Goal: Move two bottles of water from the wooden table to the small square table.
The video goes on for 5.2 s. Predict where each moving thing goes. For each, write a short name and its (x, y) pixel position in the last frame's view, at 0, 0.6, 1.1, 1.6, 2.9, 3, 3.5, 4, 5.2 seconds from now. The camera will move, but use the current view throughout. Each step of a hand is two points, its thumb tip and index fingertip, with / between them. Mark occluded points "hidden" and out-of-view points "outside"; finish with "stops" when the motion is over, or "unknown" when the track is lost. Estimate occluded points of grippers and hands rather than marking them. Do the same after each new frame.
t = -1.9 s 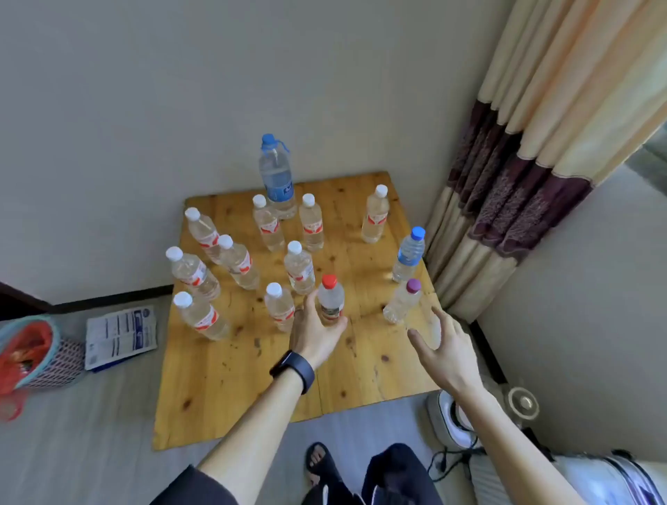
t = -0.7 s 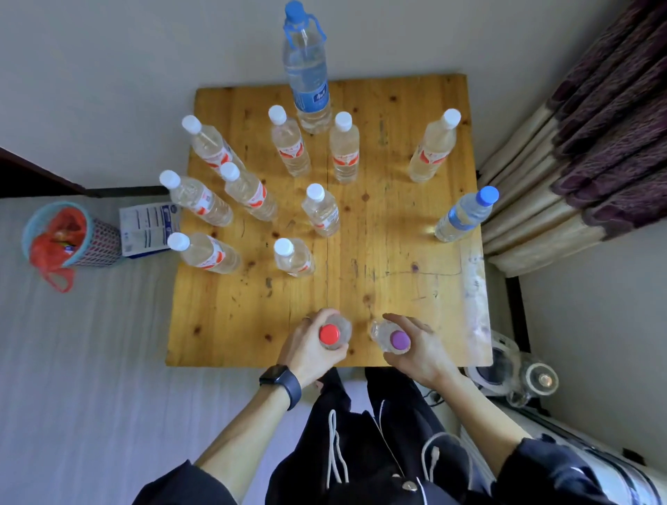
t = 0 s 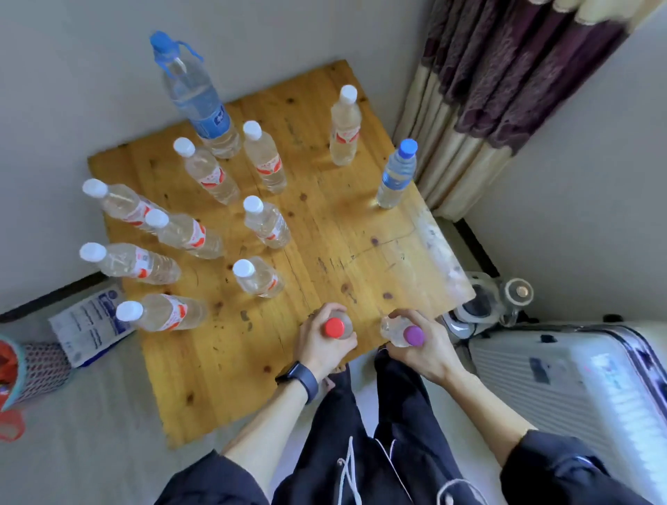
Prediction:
red-capped water bottle: (338, 326) outside outside hidden hidden hidden hidden hidden hidden
purple-capped water bottle: (401, 332) outside outside hidden hidden hidden hidden hidden hidden
left hand: (356, 336)/(346, 314) outside outside outside unknown
right hand: (392, 351)/(390, 320) outside outside unknown

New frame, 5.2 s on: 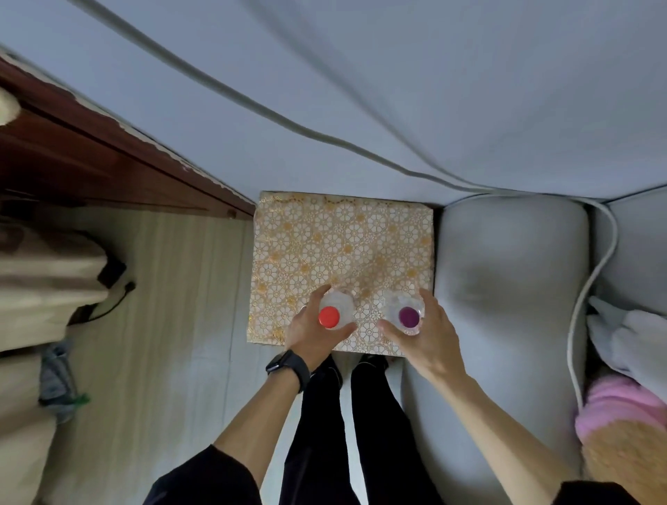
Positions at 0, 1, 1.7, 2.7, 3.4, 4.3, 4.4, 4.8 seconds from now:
red-capped water bottle: (336, 309) (397, 196) (396, 204) (396, 204) hidden hidden hidden hidden
purple-capped water bottle: (403, 311) (434, 196) (433, 203) (433, 203) hidden hidden hidden hidden
left hand: (359, 322)/(328, 285) (409, 216)/(378, 186) (328, 370)/(317, 346) outside unknown
right hand: (379, 322)/(419, 290) (417, 199)/(434, 192) (401, 359)/(400, 343) unknown

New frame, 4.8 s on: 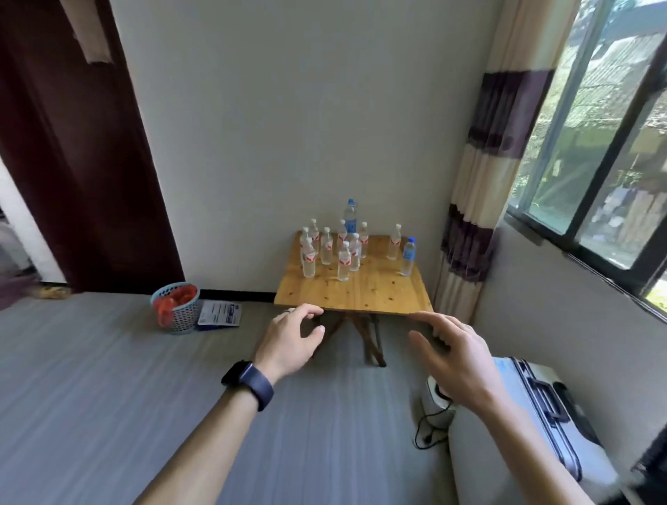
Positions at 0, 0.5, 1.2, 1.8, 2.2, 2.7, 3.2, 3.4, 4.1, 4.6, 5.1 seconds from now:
white-capped water bottle with red label: (344, 261) (344, 261) (344, 261) (342, 261) (341, 266) (352, 267) (351, 275) (352, 276) (361, 267) (430, 249) (512, 342)
small blue-capped water bottle: (407, 257) (407, 257) (407, 257) (407, 257) (408, 253) (382, 259) (375, 258) (375, 258) (380, 255) (435, 249) (501, 344)
left hand: (321, 329)/(323, 315) (364, 258)/(365, 252) (353, 237)/(353, 234) (354, 251)/(340, 243) (353, 257)/(346, 250) (362, 255)/(357, 250) (360, 264)/(354, 255) (360, 265)/(356, 256) (367, 255)/(365, 250) (429, 240)/(434, 231) (500, 319)/(528, 322)
right hand: (413, 338)/(410, 317) (410, 264)/(411, 254) (387, 231)/(388, 230) (396, 248)/(410, 247) (402, 242)/(411, 245) (384, 258)/(382, 252) (379, 263)/(378, 251) (367, 258)/(378, 257) (374, 257)/(382, 252) (432, 248)/(444, 247) (495, 336)/(518, 345)

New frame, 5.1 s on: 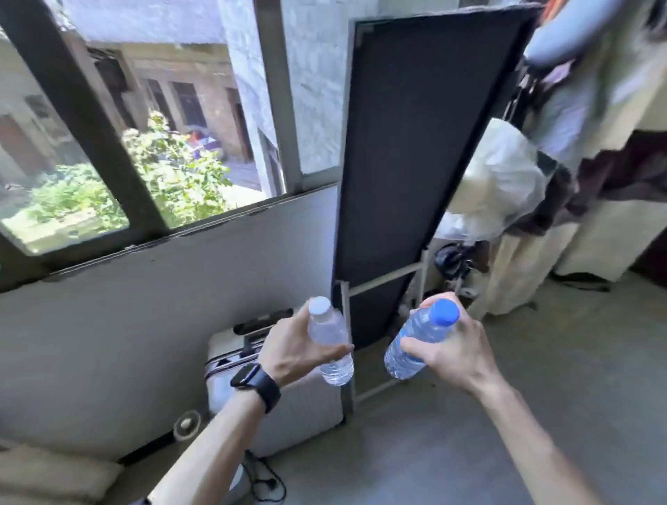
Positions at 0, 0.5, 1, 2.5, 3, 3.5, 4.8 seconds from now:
white-capped water bottle with red label: (330, 342) (529, 285) outside outside outside outside outside
small blue-capped water bottle: (420, 338) (615, 341) outside outside outside outside outside
left hand: (353, 346)/(330, 315) (549, 302)/(533, 276) outside outside outside outside outside
right hand: (404, 347)/(425, 317) (604, 340)/(629, 330) outside outside outside outside outside

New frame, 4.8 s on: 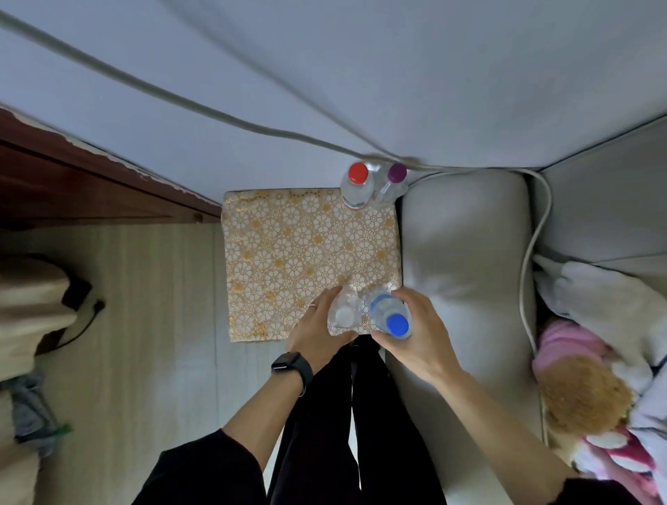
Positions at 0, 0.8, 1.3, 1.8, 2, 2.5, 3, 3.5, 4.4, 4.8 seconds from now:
white-capped water bottle with red label: (345, 311) (365, 225) (364, 223) (362, 216) (361, 215) (360, 217) (363, 218) (363, 218) hidden hidden
small blue-capped water bottle: (389, 313) (400, 233) (399, 226) (397, 215) (395, 212) (392, 216) (388, 221) (388, 221) hidden hidden
left hand: (357, 330)/(340, 284) (375, 242)/(359, 207) (377, 241)/(352, 206) (377, 231)/(352, 207) (370, 232)/(350, 203) (366, 234)/(349, 203) (354, 248)/(347, 230) (167, 241)/(159, 187) unknown
right hand: (372, 334)/(391, 296) (391, 236)/(406, 213) (381, 244)/(401, 213) (382, 229)/(400, 198) (382, 223)/(402, 197) (378, 228)/(404, 202) (412, 253)/(434, 220) (395, 225)/(403, 165) unknown

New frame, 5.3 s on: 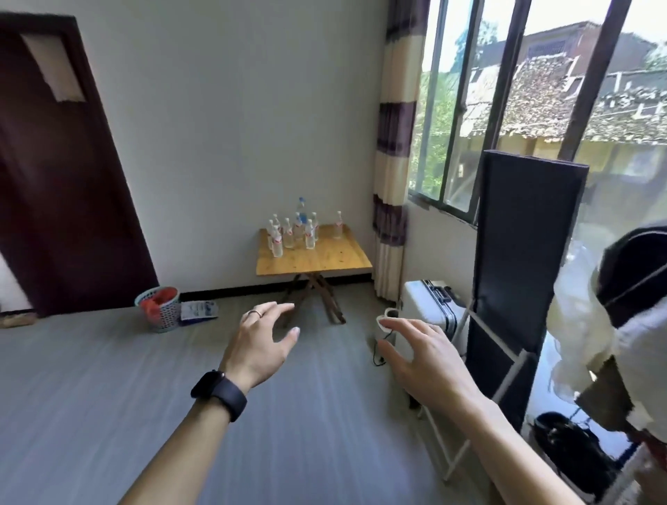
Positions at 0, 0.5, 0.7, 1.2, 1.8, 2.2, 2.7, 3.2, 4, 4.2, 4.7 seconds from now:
white-capped water bottle with red label: (276, 243) (276, 243) (276, 243) (276, 243) (276, 243) (276, 243) (275, 242) (282, 248) (289, 254) (291, 258) (301, 255)
white-capped water bottle with red label: (310, 235) (310, 235) (310, 235) (310, 235) (310, 235) (310, 235) (311, 235) (309, 241) (305, 252) (306, 254) (317, 257)
left hand: (295, 329)/(293, 306) (266, 257)/(262, 244) (263, 227)/(260, 216) (278, 207)/(276, 201) (277, 212)/(275, 209) (282, 222)/(280, 221) (283, 225)/(275, 224) (284, 230)/(283, 230) (293, 237)/(288, 234) (294, 241)/(290, 239) (303, 239)/(304, 236)
right hand: (381, 341)/(381, 316) (322, 254)/(321, 242) (317, 228)/(317, 219) (317, 195)/(317, 190) (308, 203)/(310, 200) (309, 217)/(312, 216) (305, 219)/(311, 220) (305, 225)/(306, 226) (296, 237)/(301, 234) (297, 240)/(302, 236) (308, 240)/(315, 238)

